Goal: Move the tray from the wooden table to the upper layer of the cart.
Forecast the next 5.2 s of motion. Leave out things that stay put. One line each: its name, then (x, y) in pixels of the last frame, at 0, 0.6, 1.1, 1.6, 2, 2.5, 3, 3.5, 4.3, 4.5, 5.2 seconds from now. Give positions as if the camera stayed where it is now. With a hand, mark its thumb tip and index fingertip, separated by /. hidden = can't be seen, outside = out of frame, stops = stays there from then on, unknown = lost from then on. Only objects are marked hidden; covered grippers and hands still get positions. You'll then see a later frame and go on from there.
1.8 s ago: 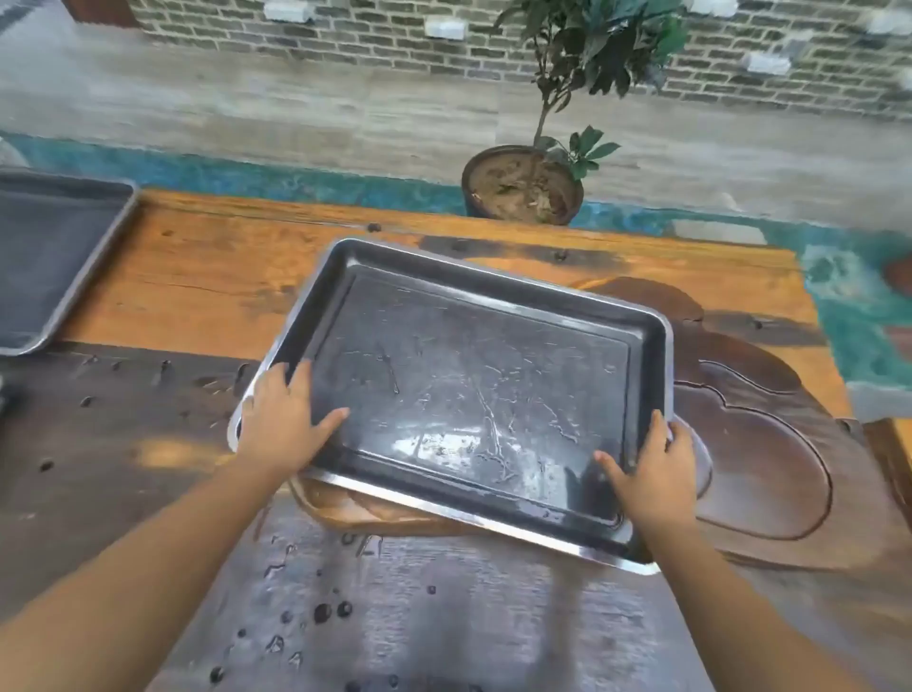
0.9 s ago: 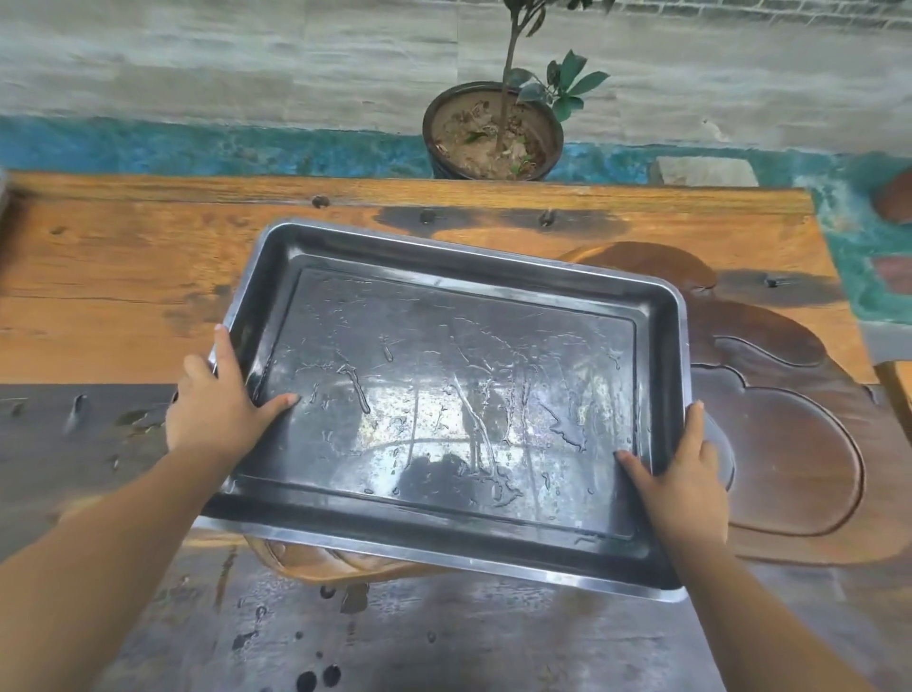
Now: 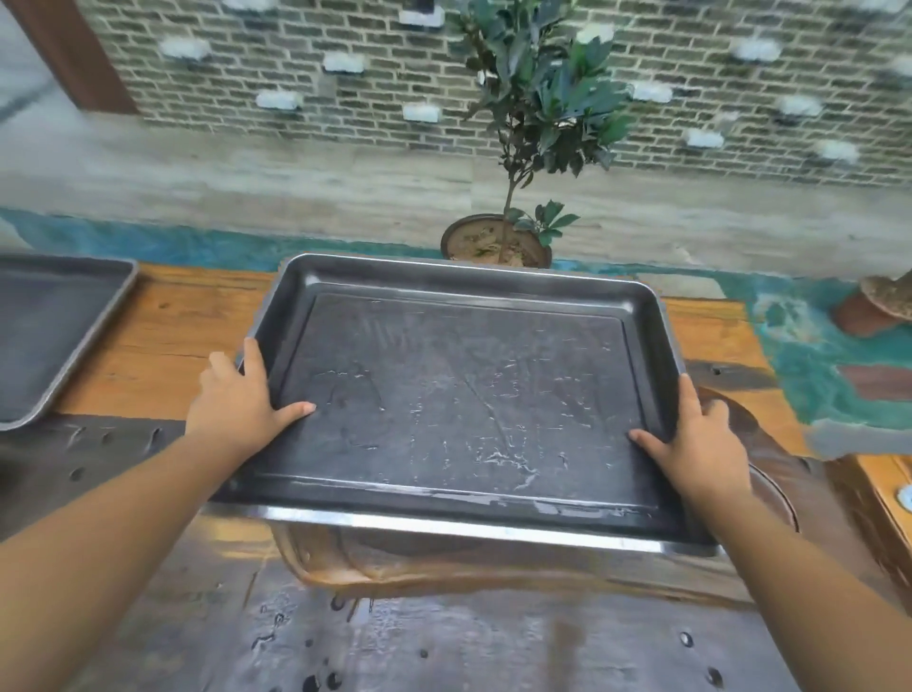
dark wet metal tray: (463, 399) (479, 351) (307, 473) outside hidden hidden hidden hidden hidden hidden hidden
left hand: (317, 406)/(244, 342) (250, 384)/(93, 291) outside unknown
right hand: (630, 433)/(687, 379) (696, 362)/(762, 292) (559, 365)/(604, 267) (237, 457)/(252, 322) outside outside unknown

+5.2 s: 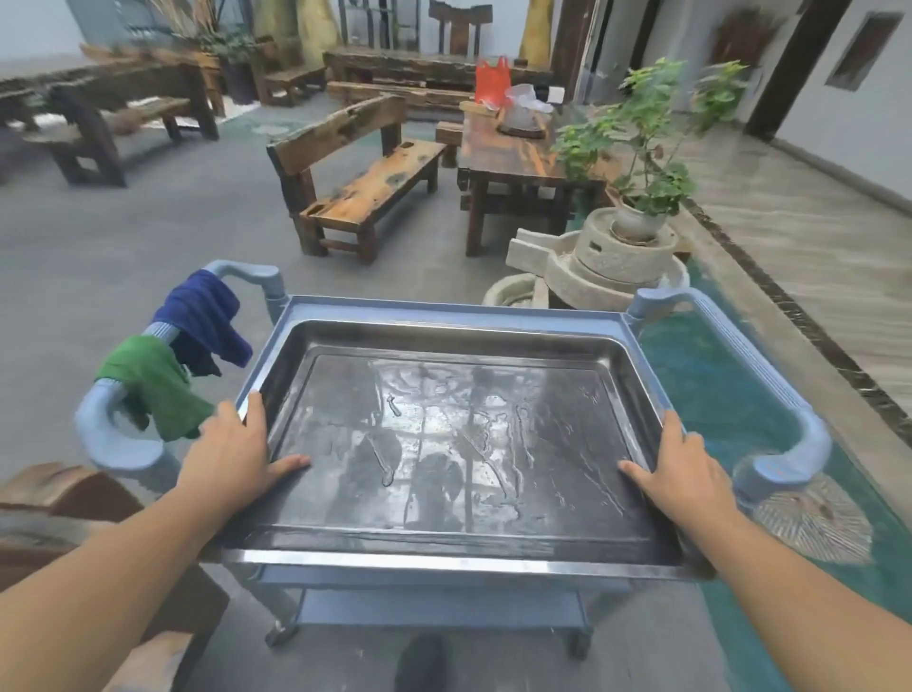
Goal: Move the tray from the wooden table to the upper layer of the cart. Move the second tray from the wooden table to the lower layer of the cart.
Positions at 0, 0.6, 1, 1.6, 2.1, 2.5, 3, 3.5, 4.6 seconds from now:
dark wet metal tray: (456, 439) (451, 385) (458, 387) (458, 387) (457, 382) (454, 380) (454, 382) (448, 396) hidden
left hand: (313, 460)/(250, 396) (342, 417)/(296, 380) (349, 415)/(301, 378) (343, 433)/(296, 398) (341, 438)/(297, 399) (343, 438)/(296, 400) (373, 435)/(357, 415) (560, 473)/(553, 457) unknown
right hand: (618, 464)/(669, 418) (586, 424)/(619, 388) (588, 428)/(619, 395) (579, 403)/(603, 369) (572, 388)/(593, 351) (566, 380)/(586, 340) (553, 407)/(579, 377) (697, 516)/(720, 498) unknown

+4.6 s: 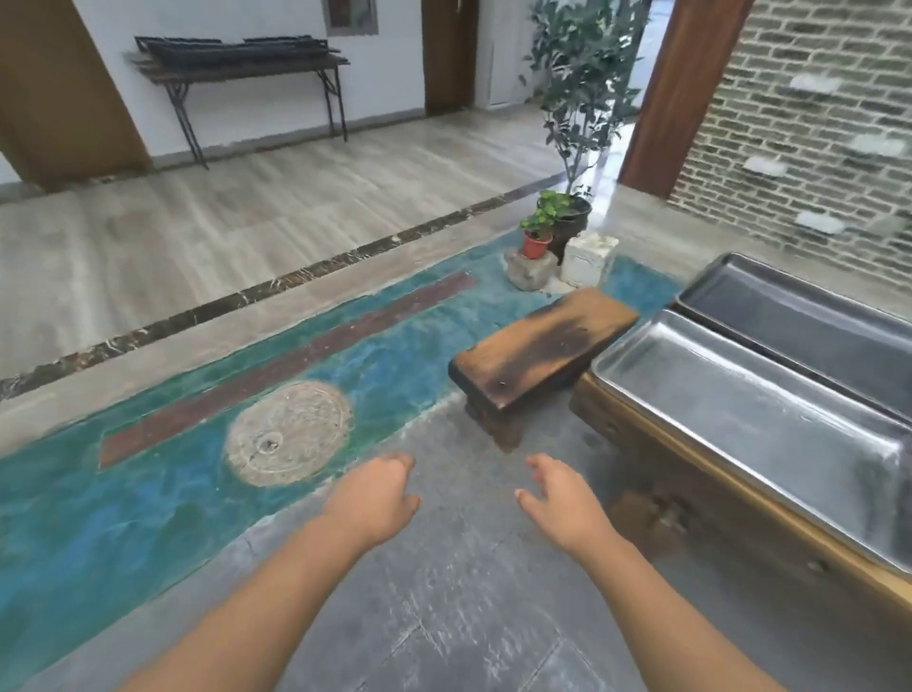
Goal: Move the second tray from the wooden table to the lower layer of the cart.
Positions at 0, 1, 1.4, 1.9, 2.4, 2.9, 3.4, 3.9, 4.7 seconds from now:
shiny silver metal tray: (770, 428) (770, 428) (770, 428) (753, 410) (737, 412) (742, 405) (739, 369) (657, 339) (396, 467)
left hand: (415, 488)/(406, 466) (693, 395)/(680, 384) (706, 372)/(692, 355) (672, 368)/(659, 336) (650, 373)/(640, 328) (651, 368)/(643, 322) (647, 339)/(611, 295) (572, 355)/(512, 316) (323, 607)/(174, 660)
right hand: (514, 490)/(527, 462) (819, 470)/(838, 465) (850, 468)/(881, 471) (863, 485)/(899, 479) (844, 495)/(891, 488) (854, 488)/outside (863, 421)/outside (756, 345)/(779, 307) (475, 364)/(463, 308)

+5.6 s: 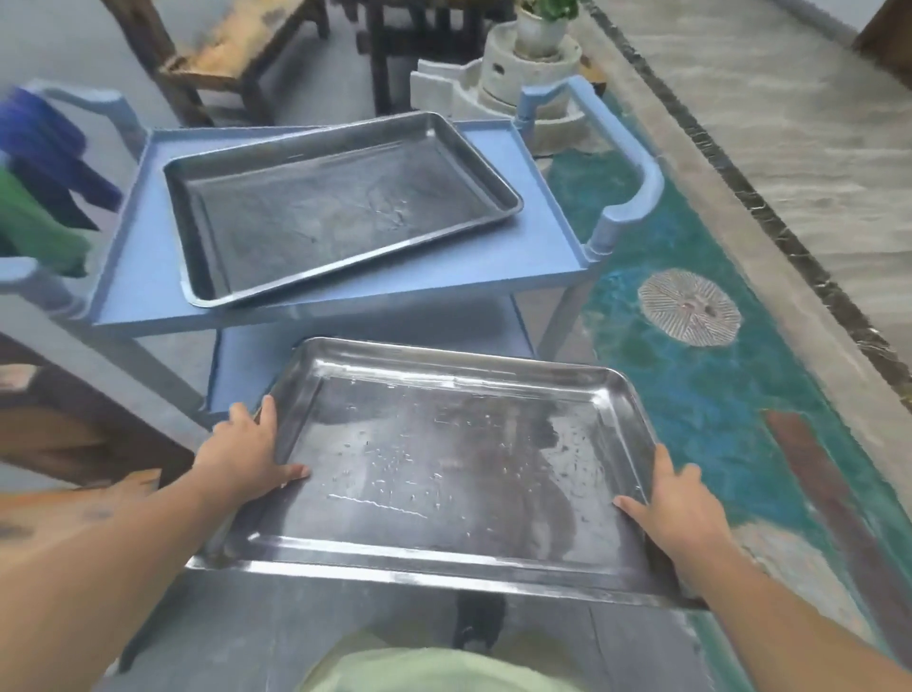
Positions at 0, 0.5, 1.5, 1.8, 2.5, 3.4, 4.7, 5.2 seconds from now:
shiny silver metal tray: (453, 468) (369, 355) (371, 347) (373, 346) (380, 346) (373, 346) (355, 340) (341, 307)
left hand: (316, 468)/(265, 393) (274, 444)/(214, 397) (298, 362)/(261, 328) (298, 356)/(260, 325) (297, 366)/(274, 347) (316, 367)/(284, 351) (305, 363)/(280, 354) (335, 384)/(326, 380)
right hand: (614, 496)/(663, 452) (532, 415)/(558, 378) (468, 332)/(488, 308) (467, 320)/(483, 297) (466, 330)/(486, 318) (458, 318)/(469, 301) (462, 311)/(478, 303) (456, 352)/(474, 350)

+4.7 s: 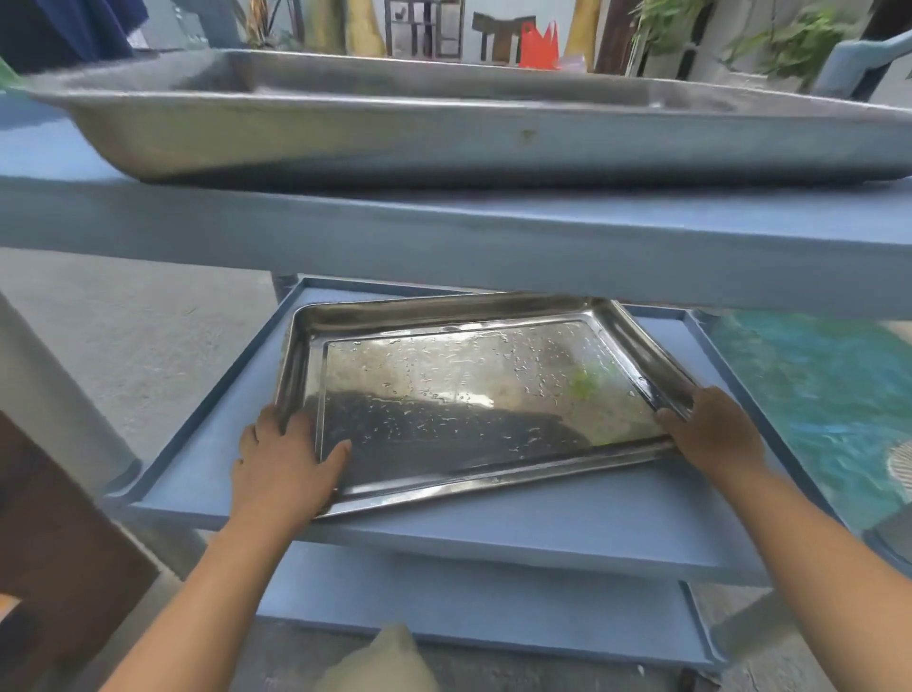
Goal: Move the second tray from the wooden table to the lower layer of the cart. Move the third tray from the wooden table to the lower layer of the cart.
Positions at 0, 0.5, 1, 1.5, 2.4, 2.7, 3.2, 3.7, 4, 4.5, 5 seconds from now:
shiny silver metal tray: (470, 399) (607, 304) stops
left hand: (347, 442)/(309, 415) (392, 506)/(370, 488) outside unknown
right hand: (662, 412)/(691, 405) (767, 496)/(792, 500) unknown

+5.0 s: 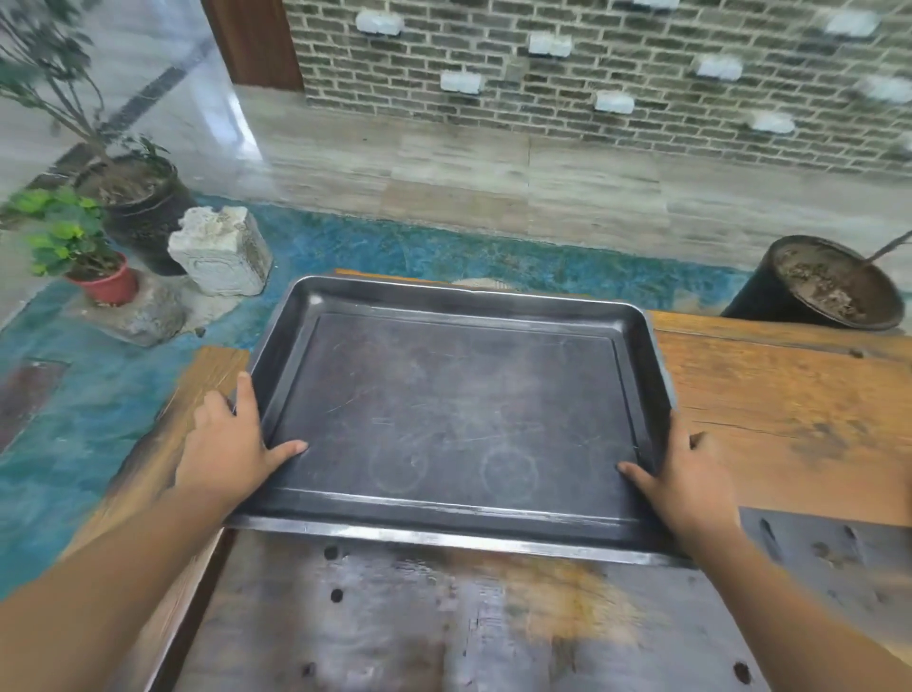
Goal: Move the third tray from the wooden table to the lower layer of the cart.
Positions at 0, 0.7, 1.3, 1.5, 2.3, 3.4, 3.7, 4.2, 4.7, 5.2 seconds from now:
dark matte metal tray: (459, 411) outside hidden hidden hidden hidden hidden hidden outside outside
left hand: (308, 443)/(236, 374) outside unknown
right hand: (620, 468)/(675, 416) (442, 577)/(482, 467) outside unknown

